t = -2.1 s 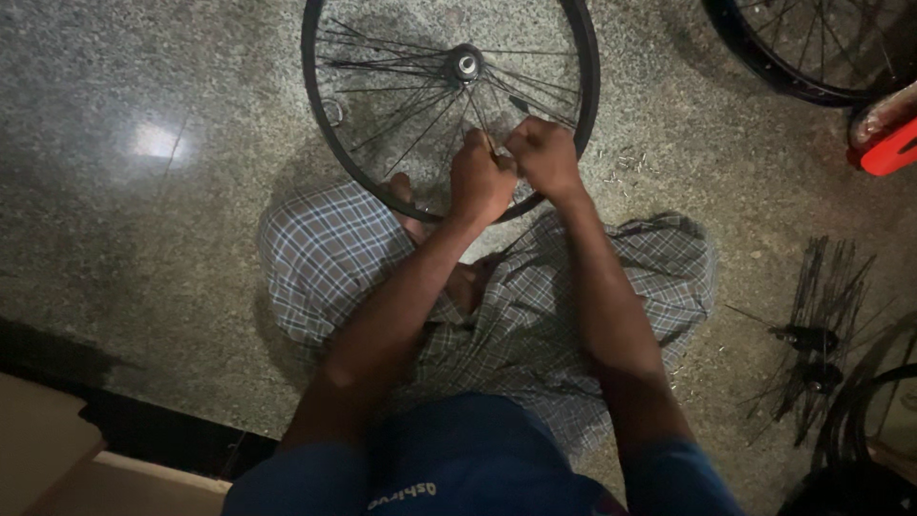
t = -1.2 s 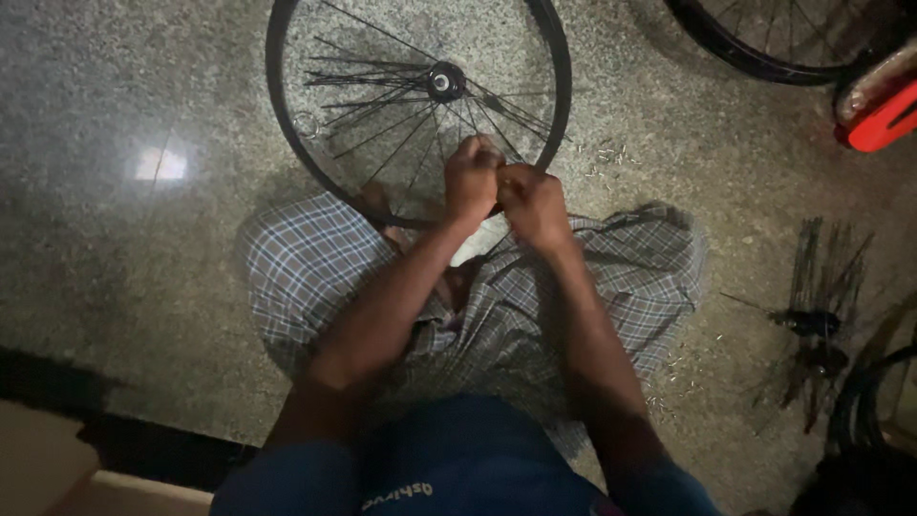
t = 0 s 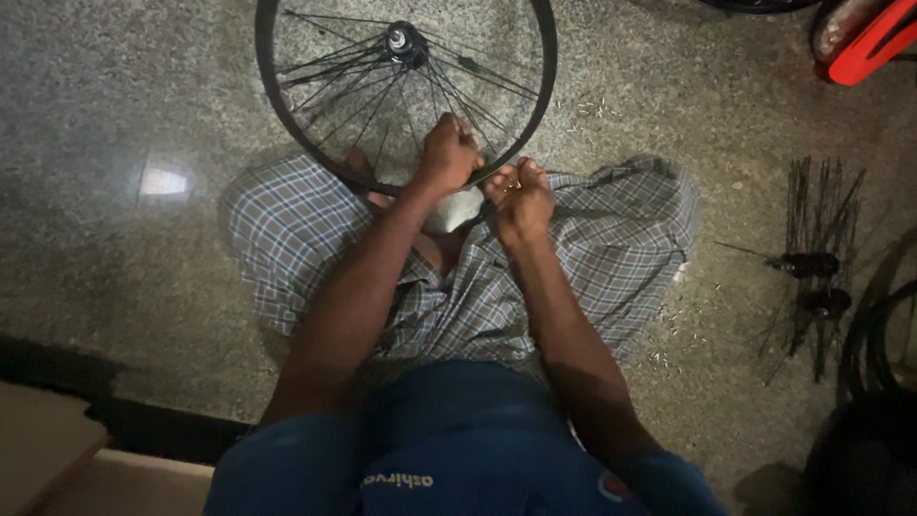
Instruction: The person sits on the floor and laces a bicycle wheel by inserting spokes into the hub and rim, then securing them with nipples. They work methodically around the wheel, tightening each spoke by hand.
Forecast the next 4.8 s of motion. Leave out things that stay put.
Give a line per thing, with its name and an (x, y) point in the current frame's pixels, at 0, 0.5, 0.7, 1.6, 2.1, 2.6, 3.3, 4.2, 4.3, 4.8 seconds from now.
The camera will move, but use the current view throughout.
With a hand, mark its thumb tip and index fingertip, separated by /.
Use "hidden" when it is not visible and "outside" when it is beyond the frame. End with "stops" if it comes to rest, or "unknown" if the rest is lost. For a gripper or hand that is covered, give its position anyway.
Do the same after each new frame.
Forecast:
handful of small metal spoke nipples: (512, 188) (499, 188) (495, 189) (479, 193) hidden hidden hidden hidden hidden hidden
left hand: (471, 133)/(467, 136) (473, 140)/(464, 139) (469, 143)/(465, 141) (477, 139)/(464, 146) (480, 138)/(469, 152) (478, 137)/(469, 149) (476, 137)/(465, 144) (478, 177)/(473, 161) (472, 170)/(471, 162) (451, 152)/(438, 148)
right hand: (530, 163)/(521, 163) (513, 158)/(508, 166) (484, 180)/(488, 179) (482, 172)/(486, 162) (487, 168)/(487, 161) (484, 152)/(474, 167) (489, 153)/(480, 172) (532, 162)/(536, 163) (544, 160)/(548, 158) (536, 155)/(540, 148)

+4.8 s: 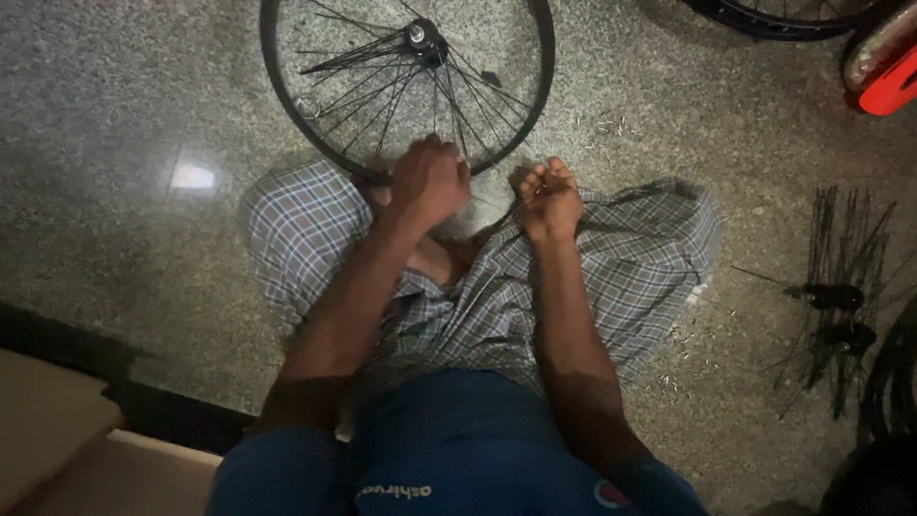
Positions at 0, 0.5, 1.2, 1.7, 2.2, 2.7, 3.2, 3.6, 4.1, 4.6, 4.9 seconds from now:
black bicycle wheel with loose spokes: (423, 43) (422, 47) (427, 44) (428, 44) (430, 44) (441, 44) (433, 47) (437, 57) stops
left hand: (465, 164)/(452, 159) (489, 135)/(484, 135) (481, 153)/(479, 150) (483, 157)/(483, 162) (478, 149)/(481, 159) (488, 160)/(489, 166) (491, 150)/(489, 155) stops
right hand: (550, 171)/(555, 164) (546, 163)/(547, 166) (524, 167)/(522, 166) (529, 164)/(524, 175) (518, 98)/(530, 97) (522, 83)/(530, 81) (535, 167)/(534, 163) (518, 177)/(517, 170) (507, 179)/(510, 170) (510, 174)/(515, 165) (518, 173)/(517, 169)

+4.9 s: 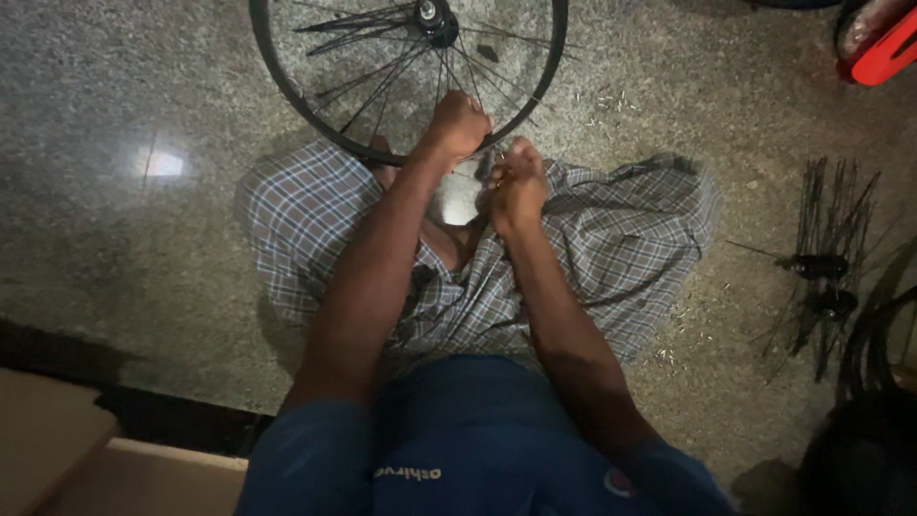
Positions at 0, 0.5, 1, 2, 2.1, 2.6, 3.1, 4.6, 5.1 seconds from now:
black bicycle wheel with loose spokes: (433, 23) (435, 19) (434, 17) (429, 17) (429, 16) (433, 1) outside (421, 11) (416, 12)
left hand: (490, 119)/(482, 124) (489, 120)/(479, 127) (485, 120)/(478, 125) (449, 89)/(427, 81) (455, 84)/(436, 87) (463, 83)/(464, 89) (460, 70)/(456, 80) (496, 123)/(486, 126) (492, 113)/(493, 99)
right hand: (517, 146)/(515, 142) (505, 150)/(515, 135) (515, 143)/(506, 153) (471, 62)/(478, 45) (469, 46)/(481, 29) (455, 20)/(459, 24) (454, 65)/(450, 71) (546, 125)/(548, 125) (550, 147)/(543, 143)

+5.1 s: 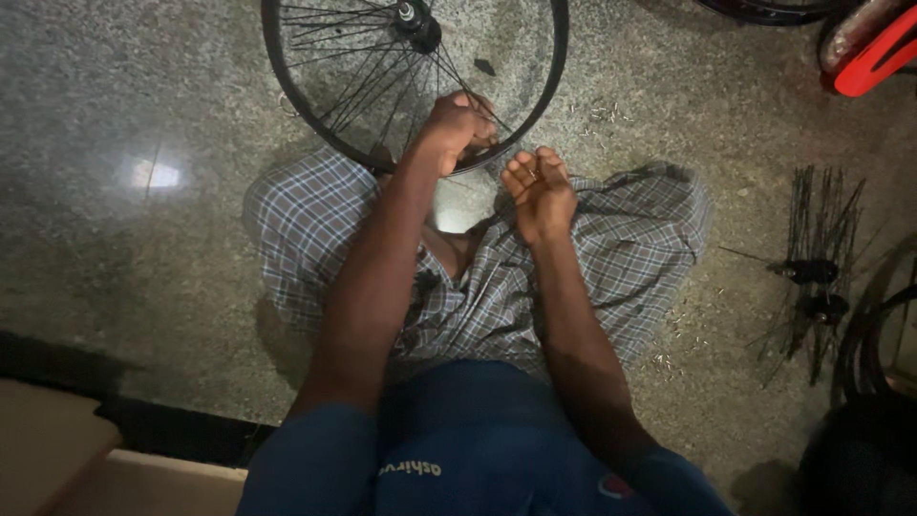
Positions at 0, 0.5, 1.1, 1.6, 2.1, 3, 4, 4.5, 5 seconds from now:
left hand: (492, 123)/(492, 109) (493, 135)/(493, 141) (499, 123)/(492, 117) (492, 129)/(482, 123) (492, 127)/(482, 127) (496, 127)/(485, 124) (498, 133)/(488, 133) (494, 133)/(486, 138) (462, 119)/(456, 109)
right hand: (548, 155)/(542, 151) (536, 155)/(536, 155) (503, 158)/(504, 153) (503, 157)/(502, 152) (502, 155)/(505, 150) (503, 155)/(508, 142) (503, 160)/(508, 148) (499, 157)/(501, 149) (511, 158)/(512, 156)

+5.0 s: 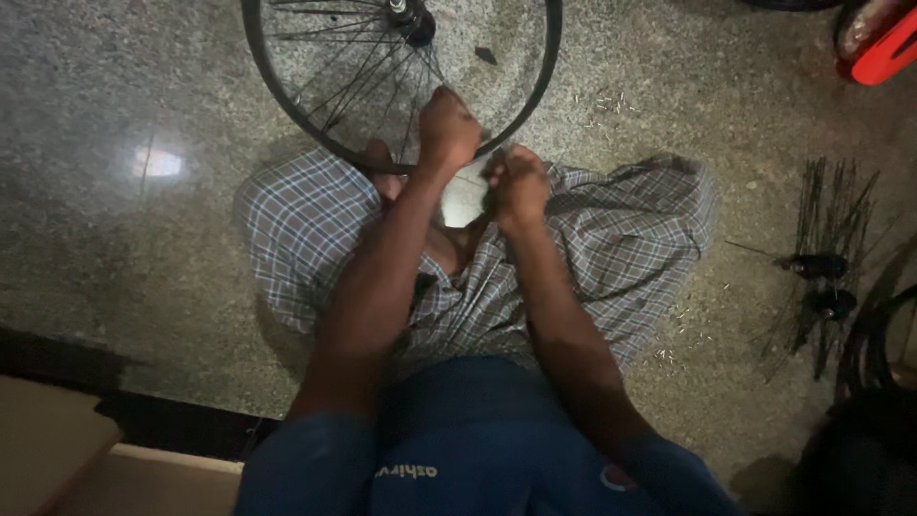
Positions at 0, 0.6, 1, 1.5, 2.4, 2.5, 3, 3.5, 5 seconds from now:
black bicycle wheel with loose spokes: (410, 22) (406, 23) (412, 22) (427, 27) stops
left hand: (463, 113)/(457, 102) (486, 123)/(483, 113) (495, 116)/(488, 112) (492, 138)/(488, 143) (493, 137)/(488, 132) (491, 137)/(487, 135) (485, 138)/(483, 139) (497, 147)/(498, 158) (509, 138)/(494, 145)

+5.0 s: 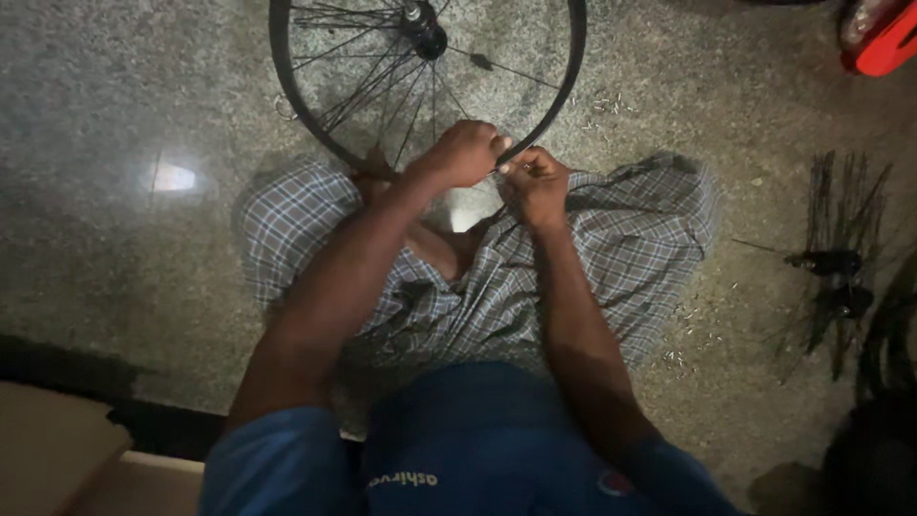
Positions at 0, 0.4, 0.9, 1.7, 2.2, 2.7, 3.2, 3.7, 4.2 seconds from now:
left hand: (508, 140)/(493, 146) (505, 132)/(487, 144) (498, 143)/(486, 150) (491, 147)/(472, 156) (482, 86)/(487, 99) (493, 105)/(485, 99) (495, 97)/(487, 87) (486, 80)/(486, 91) (495, 130)/(497, 133)
right hand: (504, 166)/(511, 163) (498, 168)/(507, 165) (495, 169)/(502, 168) (485, 175)/(488, 172) (470, 40)/(461, 40) (453, 5)/(450, 5) (456, 1)/(454, 4) (546, 65)/(539, 67) (556, 168)/(553, 160)

